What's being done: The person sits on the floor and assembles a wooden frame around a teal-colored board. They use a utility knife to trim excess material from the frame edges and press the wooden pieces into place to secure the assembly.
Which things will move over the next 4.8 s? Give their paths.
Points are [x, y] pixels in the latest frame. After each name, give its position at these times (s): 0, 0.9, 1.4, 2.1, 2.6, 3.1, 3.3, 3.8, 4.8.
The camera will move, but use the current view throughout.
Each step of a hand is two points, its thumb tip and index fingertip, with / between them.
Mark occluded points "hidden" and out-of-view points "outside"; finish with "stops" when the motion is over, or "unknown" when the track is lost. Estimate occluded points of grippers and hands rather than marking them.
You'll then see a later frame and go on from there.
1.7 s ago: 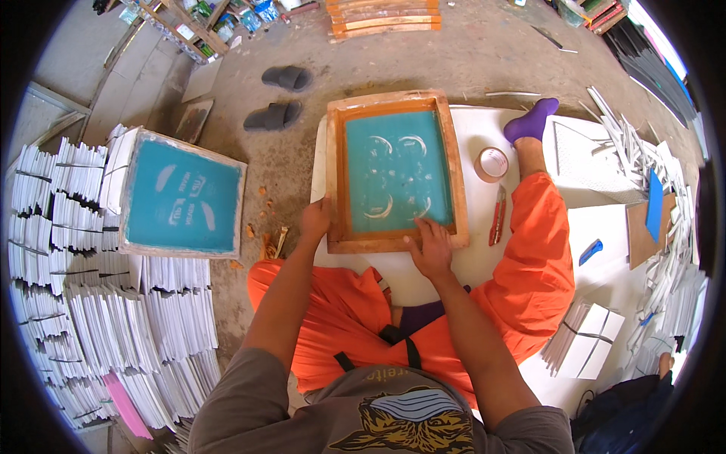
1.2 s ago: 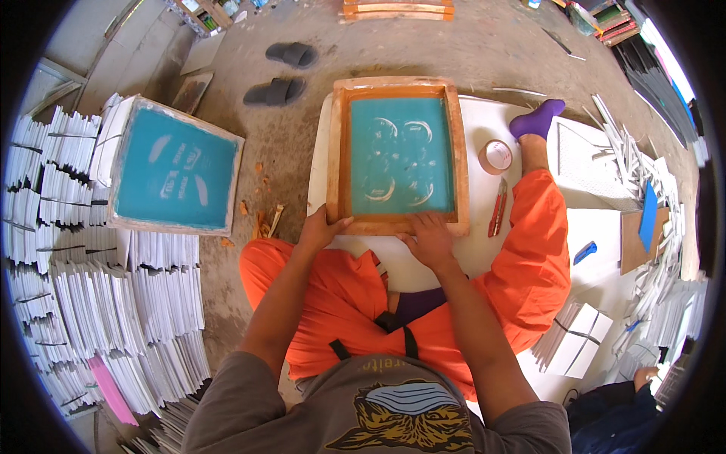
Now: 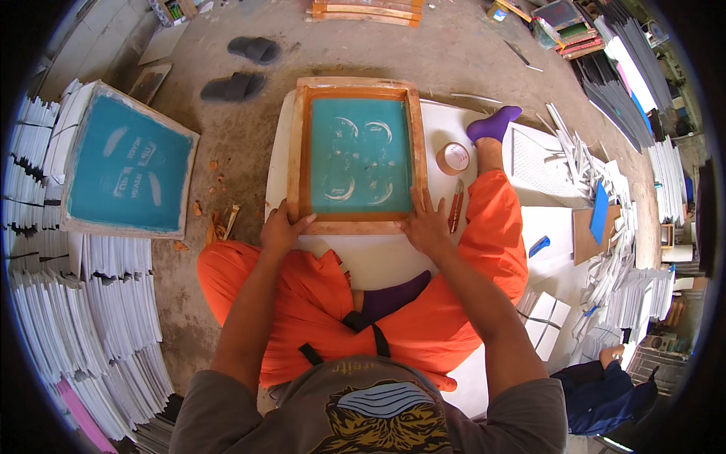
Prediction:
left hand: [313, 220]/[286, 203] [313, 218]/[286, 199] [313, 218]/[288, 200] [303, 213]/[288, 202] [295, 210]/[290, 199] stops
right hand: [401, 225]/[411, 213] [419, 218]/[414, 211] [406, 217]/[406, 216] [348, 219]/[349, 215] [318, 216]/[320, 217] [321, 216]/[326, 216] [317, 215]/[319, 217] [314, 207]/[313, 208] [325, 216]/[332, 211]

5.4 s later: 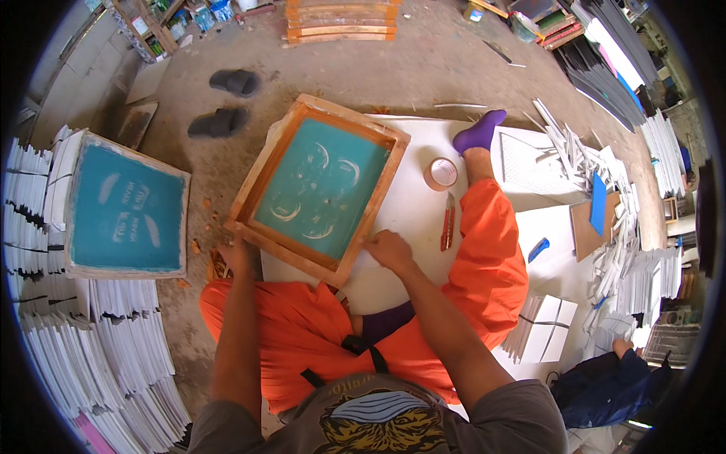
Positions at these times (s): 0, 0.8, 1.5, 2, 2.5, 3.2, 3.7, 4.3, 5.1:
wooden frame with teal screen: [319, 188] [310, 182] [321, 183] [355, 208] [352, 212] [349, 214] [351, 215] stops
roll of brown tape: [440, 174] [440, 173] [451, 169] [459, 191] [454, 190] [451, 177] stops
red utility knife: [447, 222] [447, 222] [447, 222] hidden hidden hidden [448, 212] [381, 190] [381, 183]
left hand: [243, 226]/[233, 231] [254, 227]/[233, 220] [263, 226]/[249, 215] [286, 228]/[269, 199] [282, 229]/[264, 202] [276, 230]/[259, 206] [275, 224]/[258, 205] [403, 156]/[397, 143] [402, 158]/[399, 153]
right hand: [368, 236]/[381, 237] [412, 203]/[410, 183] [449, 186]/[453, 179] [456, 209]/[457, 200] [453, 204]/[455, 198] [447, 216]/[454, 210] [446, 217]/[453, 216] [392, 180]/[401, 179] [393, 174]/[405, 173]

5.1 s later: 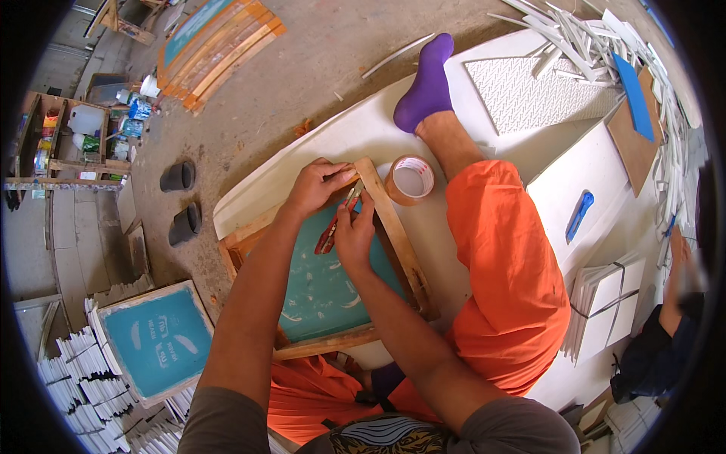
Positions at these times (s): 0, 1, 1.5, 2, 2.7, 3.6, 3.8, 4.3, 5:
red utility knife: [337, 221] [329, 220] [327, 222] [318, 225] [306, 225] hidden hidden [370, 248] [383, 254]
right hand: [343, 207]/[361, 191] [335, 207]/[356, 190] [336, 207]/[354, 189] [327, 211]/[345, 194] [306, 222]/[324, 204] [268, 239]/[292, 221] [266, 264]/[279, 248] [371, 252]/[375, 246] [377, 241]/[379, 232]

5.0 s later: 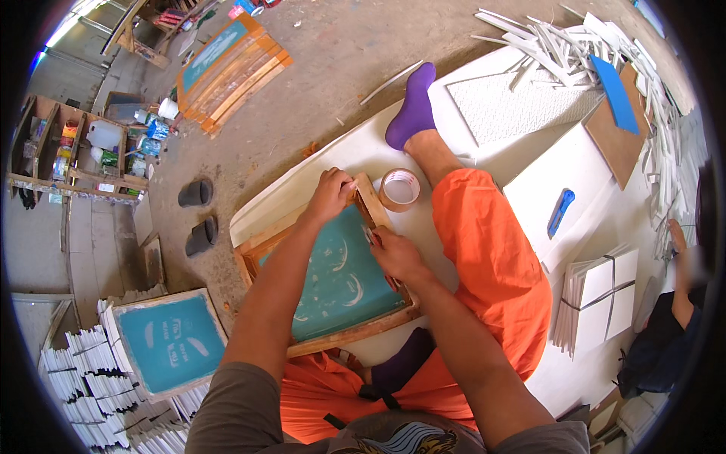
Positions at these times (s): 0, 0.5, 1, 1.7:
red utility knife: [381, 259] [361, 236] [344, 231] [340, 229]
right hand: [375, 246]/[377, 238] [360, 218]/[366, 213] [348, 217]/[355, 211] [344, 215]/[353, 208]

